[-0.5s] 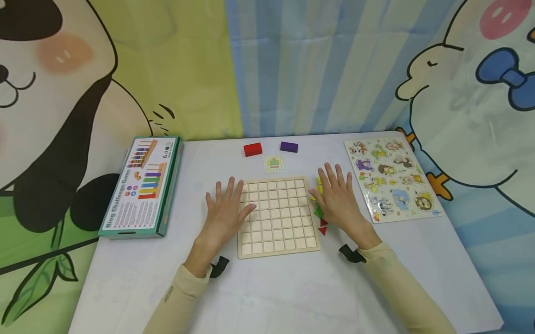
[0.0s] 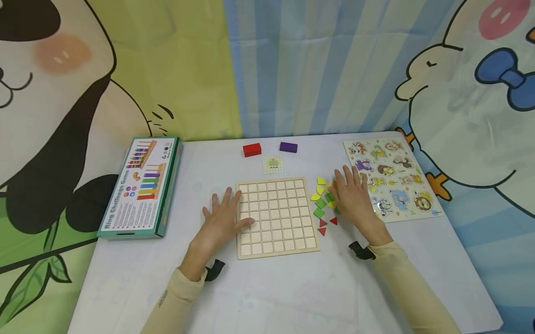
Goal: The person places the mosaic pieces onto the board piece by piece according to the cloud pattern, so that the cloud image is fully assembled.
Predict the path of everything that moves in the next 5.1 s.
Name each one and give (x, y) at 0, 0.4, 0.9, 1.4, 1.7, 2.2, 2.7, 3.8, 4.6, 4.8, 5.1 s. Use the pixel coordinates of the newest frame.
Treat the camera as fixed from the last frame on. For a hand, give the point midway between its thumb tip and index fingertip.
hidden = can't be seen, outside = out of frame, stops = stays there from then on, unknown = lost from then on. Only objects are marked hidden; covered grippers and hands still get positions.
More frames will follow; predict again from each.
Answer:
orange square tile: (334, 186) (334, 186) (335, 185) (335, 182) (324, 178) (293, 182) (274, 192) stops
left hand: (243, 207) (243, 212) (244, 220) (244, 223) unknown
right hand: (332, 180) (336, 184) (335, 186) (336, 183) (324, 180) (292, 184) (272, 193) (271, 195) (281, 192) (294, 190) (315, 186)

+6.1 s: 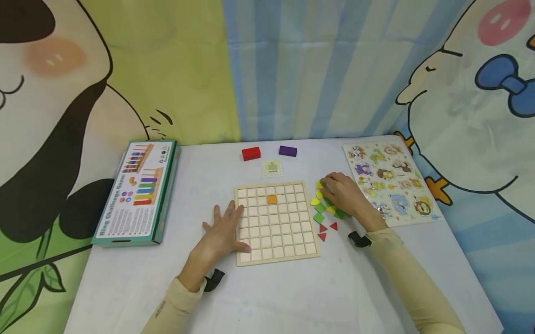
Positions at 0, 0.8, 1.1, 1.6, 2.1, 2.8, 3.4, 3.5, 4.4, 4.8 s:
yellow curved tile: (319, 185) (320, 186) (312, 186) (289, 190) (282, 197) stops
right hand: (319, 188) (318, 188) (309, 188) (287, 192) (279, 199) (277, 201) (286, 199) (292, 198) (348, 197) (348, 195)

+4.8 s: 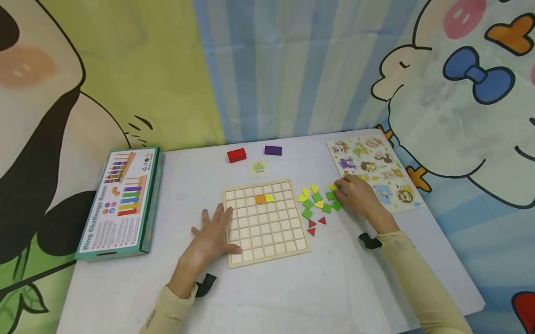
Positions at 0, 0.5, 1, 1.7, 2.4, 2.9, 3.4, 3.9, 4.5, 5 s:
yellow curved tile: (333, 186) (333, 188) (327, 185) (320, 184) (311, 179) (288, 190) (280, 200) (280, 205) stops
right hand: (334, 190) (333, 190) (326, 187) (318, 184) (308, 179) (288, 190) (278, 200) (278, 204) (277, 206) (287, 202)

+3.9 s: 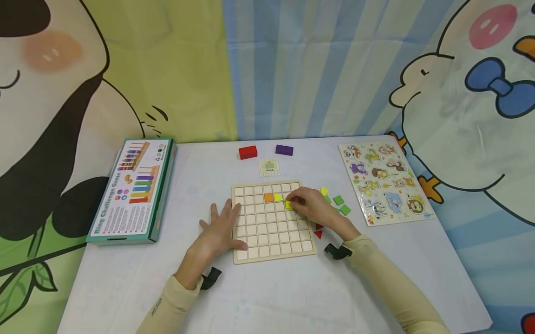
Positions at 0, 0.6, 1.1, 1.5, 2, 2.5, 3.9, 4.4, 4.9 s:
yellow curved tile: hidden hidden hidden hidden (327, 206) (327, 204) (314, 205) (297, 210) (291, 214)
right hand: (286, 203) (286, 205) (296, 203) (318, 201) (326, 209) (325, 208) (315, 203) (296, 208) (290, 213)

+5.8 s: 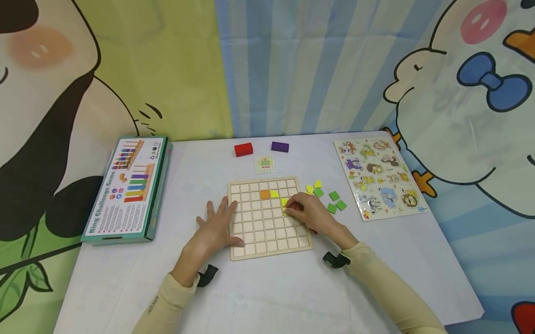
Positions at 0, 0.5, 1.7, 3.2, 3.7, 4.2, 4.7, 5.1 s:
green square tile: (334, 196) hidden (332, 194) (276, 201) stops
right hand: (284, 211) (301, 200) (333, 197) (275, 204) (278, 204) (303, 201) (332, 203) (343, 208)

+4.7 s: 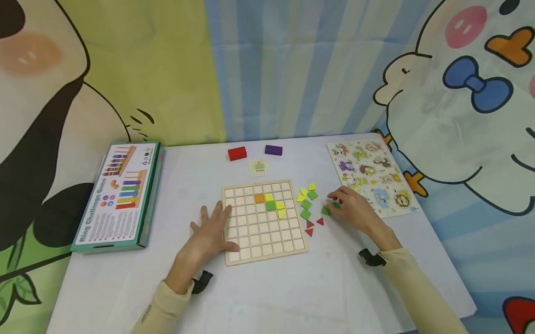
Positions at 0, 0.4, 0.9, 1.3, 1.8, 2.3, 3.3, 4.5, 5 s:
green square tile: (336, 204) (336, 205) (335, 206) (332, 204) (304, 202) (276, 213) (272, 216) stops
right hand: (326, 205) (337, 209) (337, 211) (333, 208) (304, 206) (277, 216) (287, 213) (326, 214) (320, 209)

